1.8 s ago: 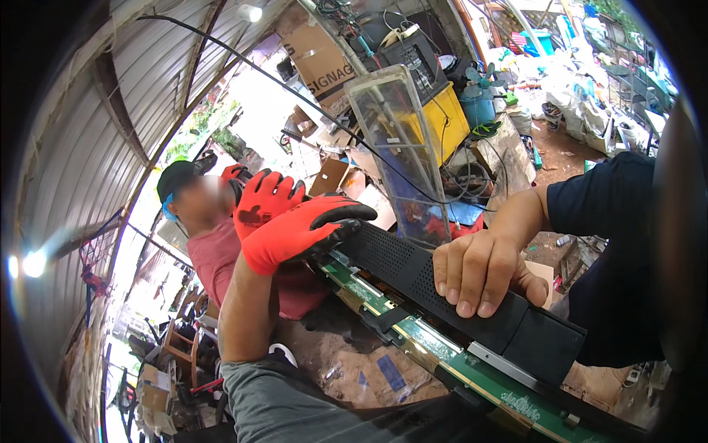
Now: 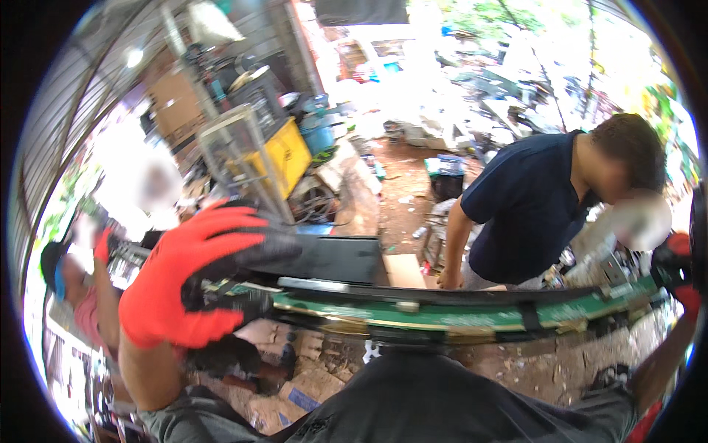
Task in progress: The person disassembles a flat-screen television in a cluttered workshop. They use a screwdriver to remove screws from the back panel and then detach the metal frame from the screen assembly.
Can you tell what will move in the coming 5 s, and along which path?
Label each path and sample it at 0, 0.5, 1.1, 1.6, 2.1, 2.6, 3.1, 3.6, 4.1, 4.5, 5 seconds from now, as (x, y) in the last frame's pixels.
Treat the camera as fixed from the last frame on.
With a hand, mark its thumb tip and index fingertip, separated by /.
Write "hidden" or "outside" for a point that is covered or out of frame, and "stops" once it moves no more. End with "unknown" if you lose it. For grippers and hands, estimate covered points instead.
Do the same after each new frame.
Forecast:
large flat-screen television: (387, 310) (470, 344) (485, 366) (454, 364) (396, 352) (342, 342) (335, 342) (297, 333) (295, 346) (307, 324) (289, 338)
left hand: (244, 309)/(273, 237) (388, 335)/(461, 282) (421, 328)/(472, 290) (408, 307)/(461, 292) (426, 311)/(476, 302) (355, 314)/(417, 283) (358, 290)/(412, 277) (360, 300)/(414, 275) (495, 333)/(495, 287) unknown
right hand: (671, 280)/(673, 251) (678, 288)/(685, 240) (682, 286)/(675, 261) (614, 327)/(615, 293) (624, 341)/(628, 296) (620, 330)/(614, 279) (616, 332)/(607, 285) (617, 315)/(622, 265) (623, 318)/(632, 269) (621, 332)/(630, 279) (592, 320)/(593, 266)

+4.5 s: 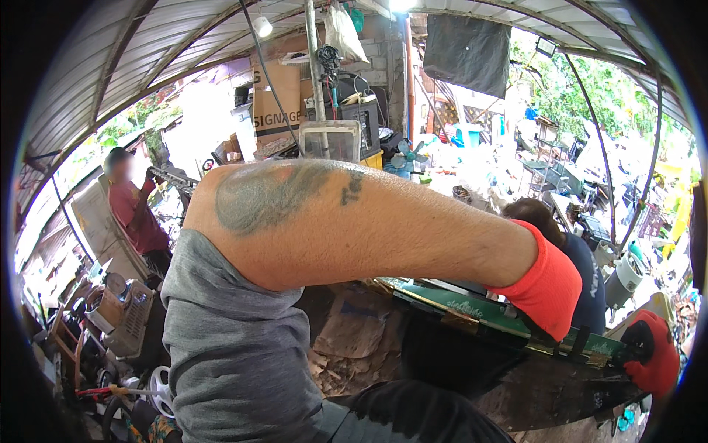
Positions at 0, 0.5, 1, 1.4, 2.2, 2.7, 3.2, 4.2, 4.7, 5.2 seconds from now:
large flat-screen television: (371, 321) (370, 319) (362, 317) (357, 296) (355, 286) (351, 272) (345, 284) (358, 297) (355, 273) (366, 235)
right hand: (624, 375)/(636, 334) (604, 360)/(611, 314) (591, 343)/(594, 298) (583, 341)/(583, 307) (593, 364)/(589, 328) (586, 379)/(579, 347) (588, 389)/(577, 359) (591, 384)/(581, 355) (590, 360)/(578, 324) (581, 317)/(579, 298)

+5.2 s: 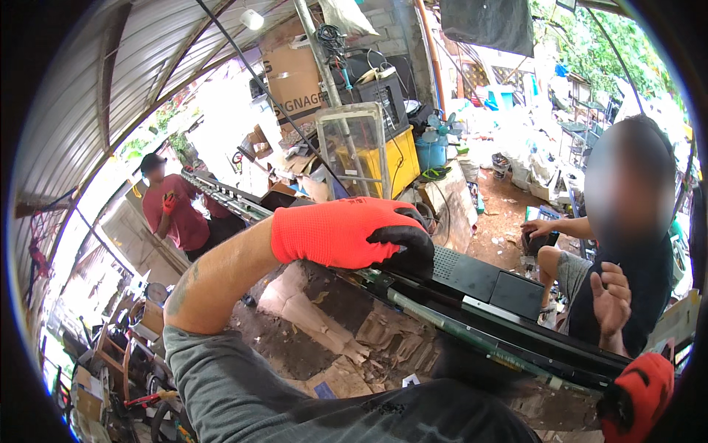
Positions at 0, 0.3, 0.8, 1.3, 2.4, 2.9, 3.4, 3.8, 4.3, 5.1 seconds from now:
large flat-screen television: (371, 305) (386, 286) (395, 286) (353, 316) (330, 316) (343, 305) (348, 291) (348, 289) (343, 296) (314, 301)
left hand: (392, 255)/(422, 248) (402, 248)/(431, 238) (418, 251)/(444, 225) (395, 289)/(423, 263) (299, 302)/(337, 269) (301, 343)/(320, 311) (311, 321)/(322, 297) (309, 323)/(320, 301) (311, 325)/(321, 302) (301, 289)/(331, 265)
right hand: (609, 411)/(615, 391) (606, 404)/(607, 391) (598, 400)/(600, 388) unknown

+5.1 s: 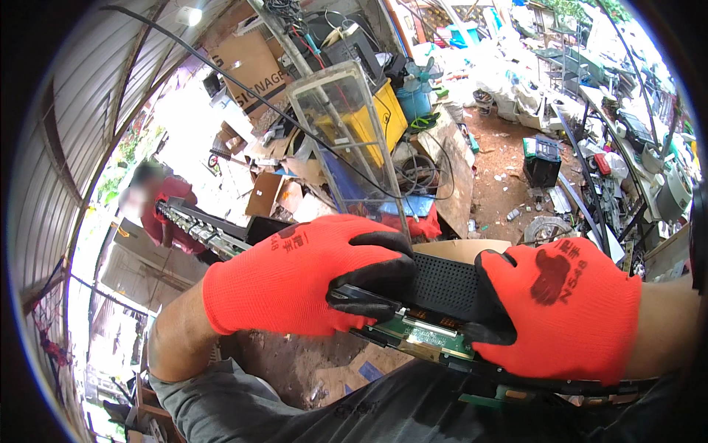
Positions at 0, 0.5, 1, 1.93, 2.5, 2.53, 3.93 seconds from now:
large flat-screen television: (398, 327) (409, 312) (414, 307) (403, 319) (389, 314) (385, 316) (623, 369)
left hand: (373, 314)/(406, 273) (369, 317)/(417, 263) (370, 311)/(408, 265) (359, 328)/(372, 278) (360, 321)/(358, 271) (357, 318)/(353, 263) (510, 404)/(570, 325)
right hand: (488, 342)/(498, 273) (468, 328)/(482, 263) (490, 338)/(472, 245) (519, 315)/(471, 308) (521, 319)/(481, 296) (521, 317)/(482, 295) unknown

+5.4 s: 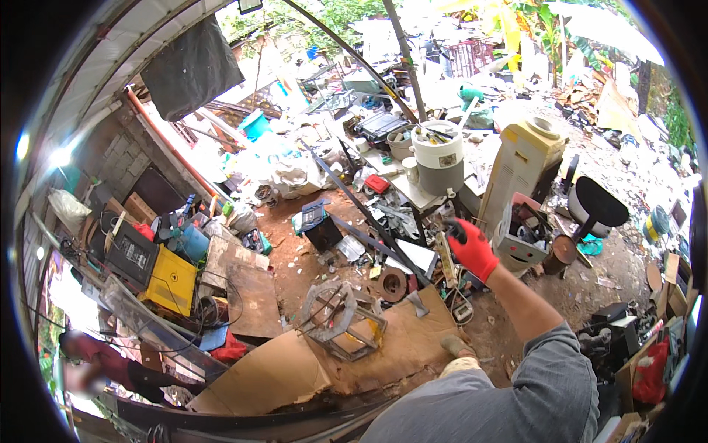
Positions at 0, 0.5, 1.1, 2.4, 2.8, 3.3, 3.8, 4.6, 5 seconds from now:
large flat-screen television: (232, 427) (242, 339) (235, 336) (215, 425) (198, 442) outside (160, 442) (130, 427) (127, 424)
screwdriver with black and yellow handle: hidden hidden (422, 132) hidden (325, 216) (146, 390) (158, 383) (107, 408) (117, 413)
left hand: outside/(159, 418) (170, 391)/(151, 369) (155, 403)/(139, 391) outside (178, 439)/(163, 422) outside/(163, 427) outside/(107, 440) (108, 413)/(102, 401) (113, 410)/(106, 393)
right hand: (446, 240)/(446, 223) (415, 148)/(418, 138) (412, 143)/(415, 139) (409, 115)/(404, 112) (339, 211)/(321, 215) (143, 393)/(136, 374) (177, 402)/(154, 369) (108, 417)/(100, 402) (121, 425)/(110, 405)

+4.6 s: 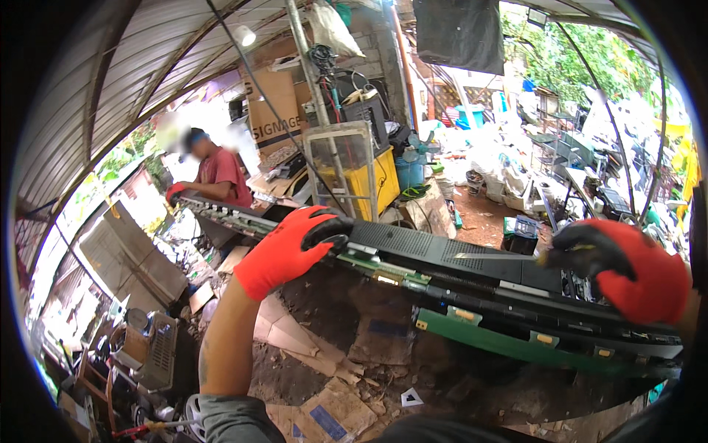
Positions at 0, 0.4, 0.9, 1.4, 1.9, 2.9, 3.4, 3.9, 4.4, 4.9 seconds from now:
large flat-screen television: (371, 305) (382, 297) (382, 298) (377, 298) (375, 300) (375, 294) (381, 293) (371, 286) (387, 293) (385, 292)
screwdriver with black and yellow handle: (539, 259) (508, 280) (499, 294) (497, 282) (478, 246) (475, 240) (507, 291) (455, 263) (532, 299) (528, 298)
left hand: (328, 249)/(335, 221) (357, 254)/(369, 218) (358, 259)/(371, 219) (360, 272)/(373, 221) (358, 274)/(372, 221) (364, 271)/(378, 217) (363, 271)/(376, 218) (359, 264)/(372, 217) (356, 260)/(372, 217) (363, 248)/(374, 214)
right hand: (598, 282)/(571, 241) (565, 310)/(536, 258) (549, 341)/(532, 282) (525, 291)/(515, 289) (518, 245)/(510, 231) (525, 255)/(498, 228) (550, 320)/(530, 280) (496, 286)/(481, 254) (576, 314)/(555, 283) (564, 318)/(549, 286)

